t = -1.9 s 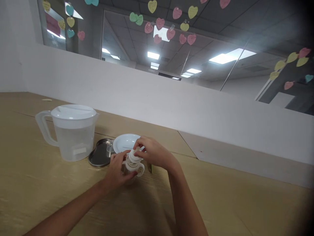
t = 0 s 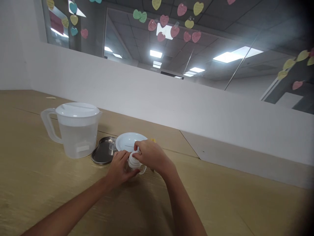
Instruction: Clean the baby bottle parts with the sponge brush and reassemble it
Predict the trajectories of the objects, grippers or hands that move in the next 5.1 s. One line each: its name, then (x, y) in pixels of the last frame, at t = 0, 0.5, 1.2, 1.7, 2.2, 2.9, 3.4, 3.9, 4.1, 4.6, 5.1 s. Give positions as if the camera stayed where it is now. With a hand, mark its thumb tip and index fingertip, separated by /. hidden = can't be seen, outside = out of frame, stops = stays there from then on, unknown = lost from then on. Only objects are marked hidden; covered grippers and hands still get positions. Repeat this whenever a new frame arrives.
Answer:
clear dome bottle cap: (112, 146) (112, 146) (112, 146) (112, 146) (112, 146) (113, 144) (112, 146) (127, 148) (136, 144) (139, 154) (137, 155)
left hand: (138, 169)/(135, 156) (138, 169)/(134, 154) (137, 169)/(133, 150) (138, 168)/(132, 149) (139, 168)/(130, 148) (114, 143)/(113, 137) (114, 148)/(111, 144) (125, 154)/(117, 143) (130, 159)/(122, 142) (137, 168)/(135, 155) (137, 167)/(136, 156)
right hand: (135, 152)/(137, 151) (134, 148)/(137, 146) (137, 150)/(132, 150) (132, 155)/(132, 148) (132, 157)/(135, 148) (129, 160)/(135, 148) (129, 162)/(135, 150) (127, 156)/(123, 137) (137, 151)/(133, 137) (142, 162)/(135, 151) (140, 165)/(136, 151)

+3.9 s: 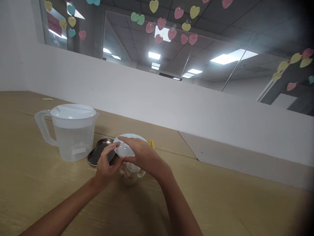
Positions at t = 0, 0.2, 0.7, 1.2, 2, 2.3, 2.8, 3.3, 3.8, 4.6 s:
clear dome bottle cap: (124, 149) (133, 146) (137, 156) (134, 157) (132, 157) stops
left hand: (123, 156)/(114, 145) (127, 161)/(119, 143) (134, 170)/(133, 157) stops
right hand: (124, 158)/(120, 139) (134, 153)/(130, 138) (139, 164)/(132, 153) (137, 168)/(133, 153) (135, 167)/(131, 155) (135, 164)/(131, 156) stops

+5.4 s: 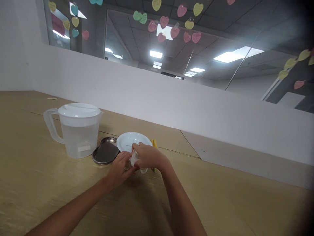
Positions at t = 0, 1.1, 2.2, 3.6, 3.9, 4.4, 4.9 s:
white bottle collar ring: (134, 160) (137, 159) (136, 161) (137, 159) (137, 152) (140, 135) (145, 134)
silicone nipple with straw: hidden (139, 156) (138, 156) (139, 154) (140, 147) (145, 132) (150, 132)
clear dome bottle cap: (135, 155) (146, 139) (134, 146) (131, 144) (131, 144) hidden hidden
left hand: (137, 166)/(136, 156) (137, 166)/(137, 155) (138, 168)/(137, 156) (137, 168)/(135, 150) (137, 168)/(134, 151) (134, 167)/(133, 152) (130, 158)/(132, 147)
right hand: (138, 164)/(135, 154) (141, 148)/(146, 135) (132, 149)/(138, 155) (144, 150)/(133, 150) (144, 146)/(135, 145) (151, 131)/(146, 128) (154, 130)/(150, 126)

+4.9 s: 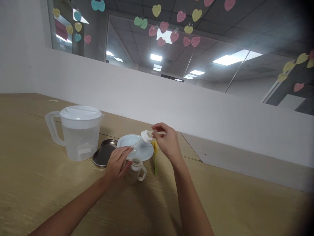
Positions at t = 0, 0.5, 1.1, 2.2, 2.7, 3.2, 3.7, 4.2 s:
white bottle collar ring: (146, 136) (153, 134) (141, 143) (122, 153) (122, 153) (124, 148) (124, 151) (140, 153)
silicone nipple with straw: (151, 134) (157, 133) (145, 141) (127, 150) (128, 148) (139, 149) stops
left hand: (130, 161)/(133, 149) (128, 158)/(131, 148) (127, 156)/(127, 146) (124, 158)/(122, 145) (124, 159)/(121, 146) (125, 154)/(123, 141) (127, 158)/(122, 143) (94, 141)/(77, 132)
right hand: (155, 133)/(151, 129) (162, 133)/(157, 129) (146, 140)/(142, 137) (127, 151)/(123, 150) (128, 148)/(126, 146) (146, 149)/(142, 148) (126, 147)/(124, 144) (144, 150)/(142, 149)

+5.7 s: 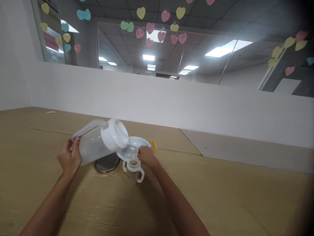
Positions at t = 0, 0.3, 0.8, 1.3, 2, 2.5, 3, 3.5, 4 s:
translucent pitcher with white lid: (101, 141) (104, 142) (103, 142) (103, 142) (94, 136) (85, 137) (85, 139) (80, 139) (78, 141)
left hand: (78, 139)/(78, 136) (81, 140)/(79, 136) (82, 140)/(80, 135) (79, 136)/(81, 133) (68, 138)/(69, 135) (61, 147)/(63, 146) (63, 149)/(65, 148) (63, 151)/(64, 151) (124, 144)/(127, 143)
right hand: (142, 154)/(140, 154) (140, 147)/(141, 150) (130, 169)/(132, 162) (140, 154)/(138, 146) (143, 153)/(136, 148) (143, 151)/(136, 147) (142, 151)/(136, 147) (146, 143)/(142, 141) (157, 161)/(157, 164)

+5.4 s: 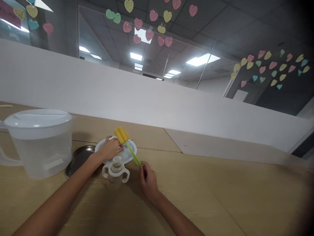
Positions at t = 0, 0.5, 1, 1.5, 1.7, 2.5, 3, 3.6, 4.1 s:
silicone nipple with straw: hidden (119, 150) (123, 143) (129, 141) (128, 142) (128, 139) (131, 136) (128, 131) (126, 131)
yellow sponge brush with green handle: (129, 147) (134, 147) (137, 147) (136, 149) (139, 149) (140, 149) (137, 150) (132, 154) (128, 156)
left hand: (122, 147)/(122, 150) (117, 148)/(120, 152) (122, 141)/(125, 145) (129, 141)/(126, 146) (126, 143)/(124, 145) (127, 138)/(124, 139) (130, 134)/(126, 138) (128, 132)/(126, 132) (128, 131)/(125, 132)
right hand: (141, 167)/(138, 165) (143, 162)/(140, 163) (147, 165)/(147, 168) (143, 168)/(143, 167) (146, 167)/(146, 165) (143, 164)/(142, 172) (141, 165)/(142, 173) (139, 167)/(140, 175) (137, 169)/(138, 177)

